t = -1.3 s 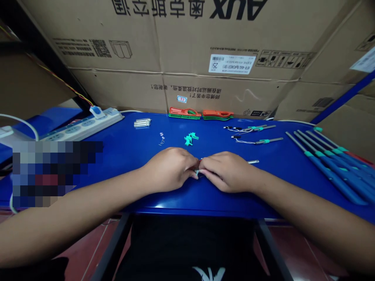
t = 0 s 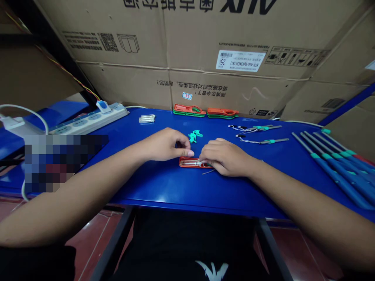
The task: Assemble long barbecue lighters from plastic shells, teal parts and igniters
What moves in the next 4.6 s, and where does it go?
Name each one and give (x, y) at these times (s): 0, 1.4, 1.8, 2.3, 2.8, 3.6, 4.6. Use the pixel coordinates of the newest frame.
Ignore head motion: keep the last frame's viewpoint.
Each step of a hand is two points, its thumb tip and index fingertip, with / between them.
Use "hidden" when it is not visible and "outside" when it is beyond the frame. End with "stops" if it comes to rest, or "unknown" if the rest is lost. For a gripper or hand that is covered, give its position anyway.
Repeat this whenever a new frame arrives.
left hand: (193, 155)/(188, 154) (196, 167)/(194, 162) stops
right hand: (206, 160)/(202, 164) (212, 174)/(210, 173) (213, 167)/(211, 168) stops

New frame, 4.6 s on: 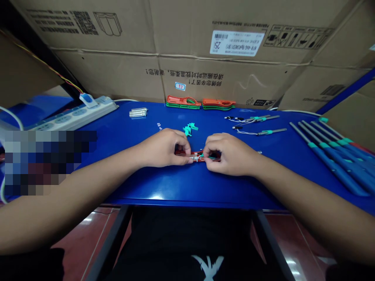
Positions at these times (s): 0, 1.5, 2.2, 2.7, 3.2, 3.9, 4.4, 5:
left hand: (193, 162)/(189, 159) (194, 163)/(192, 161) (195, 164)/(194, 160) (188, 136)/(184, 138) (187, 147)/(180, 151) (194, 158)/(187, 155) (197, 157)/(195, 153) (197, 157)/(201, 158)
right hand: (208, 160)/(207, 162) (205, 159)/(204, 163) (206, 157)/(200, 156) (207, 151)/(205, 153) (202, 154)/(198, 156) (206, 160)/(198, 158) (216, 156)/(216, 158) (215, 158)/(214, 160)

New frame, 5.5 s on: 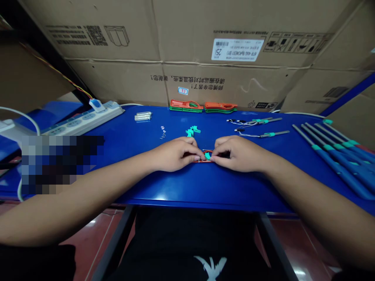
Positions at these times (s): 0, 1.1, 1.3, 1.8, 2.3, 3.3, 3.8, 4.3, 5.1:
small red-handled screwdriver: hidden (222, 150) (222, 150) (222, 150) (222, 150) (222, 150) (222, 150) (222, 150) (229, 152)
left hand: (199, 159)/(206, 160) (196, 154)/(201, 151) (193, 147)/(194, 148) (193, 161)/(196, 154) (194, 161)/(197, 156) (194, 161)/(197, 156) (194, 160)/(202, 155) (194, 160)/(200, 154) (172, 116)/(169, 121)
right hand: (213, 159)/(212, 163) (231, 147)/(230, 149) (239, 147)/(237, 149) (229, 160)/(226, 159) (225, 159)/(225, 163) (237, 139)/(235, 142) (223, 162)/(223, 163) (249, 125)/(245, 128) (237, 151)/(233, 147)

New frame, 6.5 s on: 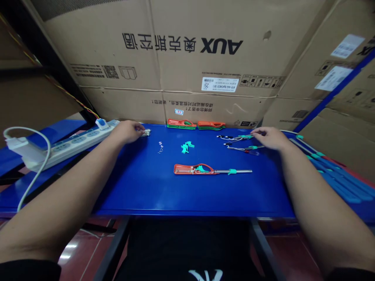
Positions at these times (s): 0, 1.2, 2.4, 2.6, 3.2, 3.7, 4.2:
orange plastic cover shell: hidden (203, 123) (192, 168) (192, 169) (192, 170) (192, 172) (194, 163)
right hand: (253, 135)/(250, 136) (237, 138)/(234, 138) (199, 177)/(193, 166) (198, 177)/(192, 166) (198, 178)/(194, 168) (228, 179)/(223, 171) (215, 162)/(211, 164)

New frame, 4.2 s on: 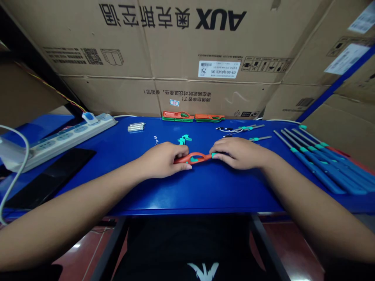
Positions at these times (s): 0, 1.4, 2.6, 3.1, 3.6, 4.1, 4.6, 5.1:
orange long lighter body with metal nozzle: (194, 159) (194, 154) (198, 150) (190, 171) (187, 145) (180, 162) stops
orange plastic cover shell: (191, 158) (192, 153) (196, 149) (187, 173) (189, 147) (182, 163) stops
tiny metal screw: hidden hidden hidden hidden hidden hidden (154, 142) (182, 149)
left hand: (191, 168)/(182, 163) (191, 160)/(196, 153) (191, 153)/(183, 161) (190, 165)/(187, 164) (195, 148)/(192, 150) (155, 135)/(154, 135) (153, 151)/(151, 149) (186, 153)/(178, 154)
right hand: (213, 157)/(210, 158) (202, 155)/(196, 153) (210, 152)/(206, 148) (202, 162)/(198, 162) (194, 159)/(205, 159) (191, 172)/(195, 163) (188, 172)/(190, 160) (191, 157)/(192, 155)

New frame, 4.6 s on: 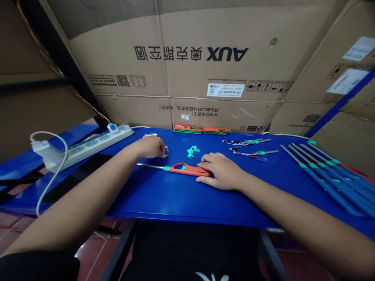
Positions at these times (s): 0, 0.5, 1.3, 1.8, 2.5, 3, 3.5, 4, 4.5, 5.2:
orange long lighter body with metal nozzle: (187, 170) (187, 170) (195, 171) (194, 169) (199, 171) stops
orange plastic cover shell: (189, 171) (189, 171) (197, 172) (196, 170) (200, 172) stops
tiny metal screw: (166, 151) (192, 158) (200, 160) (209, 164) (207, 169) (207, 169) (207, 169) (207, 170) hidden hidden
left hand: (165, 159)/(163, 157) (195, 162)/(188, 163) (205, 159)/(199, 164) (208, 174)/(209, 174) (206, 176)/(207, 172) (207, 175)/(207, 173) (207, 176)/(206, 173) (207, 175)/(206, 172) (207, 181)/(204, 171) (206, 180)/(203, 173)
right hand: (197, 180)/(198, 169) (200, 166)/(201, 164) (204, 163)/(199, 161) (214, 165)/(212, 166) (210, 170)/(207, 172) (211, 170)/(207, 173) (213, 171)/(206, 171) (213, 173)/(206, 172) (212, 174)/(206, 173) (211, 174)/(208, 174)

